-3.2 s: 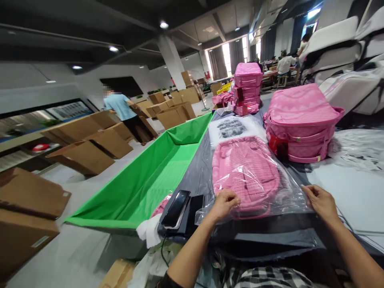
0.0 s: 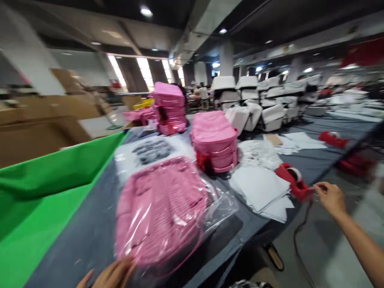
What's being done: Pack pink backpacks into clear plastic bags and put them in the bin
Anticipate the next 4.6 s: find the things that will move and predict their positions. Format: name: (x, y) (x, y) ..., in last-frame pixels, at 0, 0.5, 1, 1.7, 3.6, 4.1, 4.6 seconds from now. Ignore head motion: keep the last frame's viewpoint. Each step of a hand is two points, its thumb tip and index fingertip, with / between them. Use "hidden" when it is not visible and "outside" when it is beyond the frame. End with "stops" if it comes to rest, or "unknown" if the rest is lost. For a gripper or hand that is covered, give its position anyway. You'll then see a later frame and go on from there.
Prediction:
pink backpack in clear plastic bag: hidden hidden (165, 210) (168, 207) outside stops
pink patterned backpack with red tags: (214, 131) (214, 131) (214, 131) (214, 131) (214, 131) (213, 133) (185, 195)
right hand: (312, 184)/(314, 188) (308, 179)/(313, 188) (289, 195)/(294, 207) (156, 241)/(155, 229) (167, 202)/(164, 198) (224, 129)/(222, 132) (173, 121)/(175, 122)

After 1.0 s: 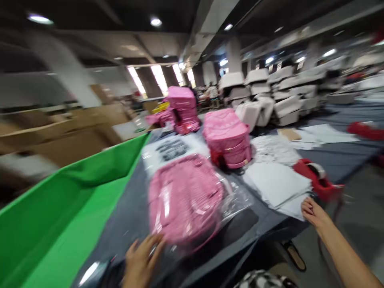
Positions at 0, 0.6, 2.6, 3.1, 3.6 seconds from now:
pink backpack in clear plastic bag: (186, 200) (188, 196) outside stops
pink patterned backpack with red tags: (226, 130) (226, 130) (226, 130) (225, 131) (205, 184)
left hand: (161, 243)/(169, 238) (168, 233)/(170, 238) (119, 272)/(124, 268) unknown
right hand: (304, 189)/(311, 202) (180, 224)/(179, 214) (187, 192)/(184, 189) (235, 126)/(234, 129) (191, 121)/(192, 121)

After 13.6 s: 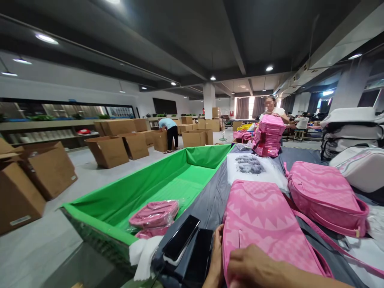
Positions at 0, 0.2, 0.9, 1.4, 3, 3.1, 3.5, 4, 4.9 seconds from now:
pink patterned backpack with red tags: (264, 236) (267, 236) (269, 243) (280, 234) (262, 222) (263, 221) (267, 229) (267, 228) (268, 226)
right hand: (227, 275)/(225, 276) (228, 224)/(225, 225) (227, 208)/(229, 213) outside outside outside outside outside (308, 272)/(312, 273)

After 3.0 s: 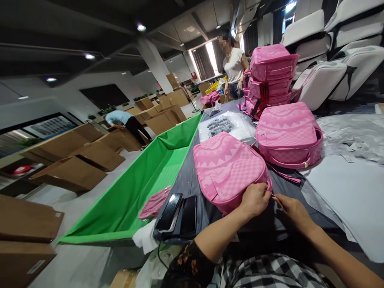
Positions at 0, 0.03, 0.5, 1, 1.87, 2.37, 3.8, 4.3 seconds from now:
pink patterned backpack with red tags: (231, 172) (232, 171) (235, 176) (232, 176) (232, 174) (219, 176) (220, 171) (220, 171)
pink patterned backpack: (288, 134) (288, 134) (288, 134) (288, 134) (288, 134) (288, 134) (285, 133) (279, 135)
stack of white paper sheets: (354, 196) (354, 196) (354, 196) (354, 196) (354, 196) (354, 196) (354, 196) outside
left hand: (270, 191)/(270, 197) (271, 190)/(271, 197) (255, 220)/(258, 212) (256, 214)/(246, 219) (213, 198)/(217, 194) unknown
right hand: (270, 202)/(269, 204) (268, 203)/(269, 206) (250, 219)/(251, 235) (256, 227)/(252, 225) (248, 198)/(254, 195) (210, 227)/(211, 226) outside (378, 184)/outside

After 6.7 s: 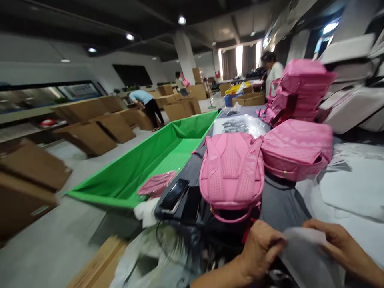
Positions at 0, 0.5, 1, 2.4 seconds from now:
translucent white paper sheet: (309, 258) (305, 258) (307, 251) (283, 239)
left hand: (289, 246)/(286, 250) (269, 229)/(255, 212) (257, 232)/(251, 234) (262, 217)/(264, 210)
right hand: (307, 235)/(303, 237) (293, 225)/(292, 236) (291, 219)/(277, 208) (274, 234)/(265, 214)

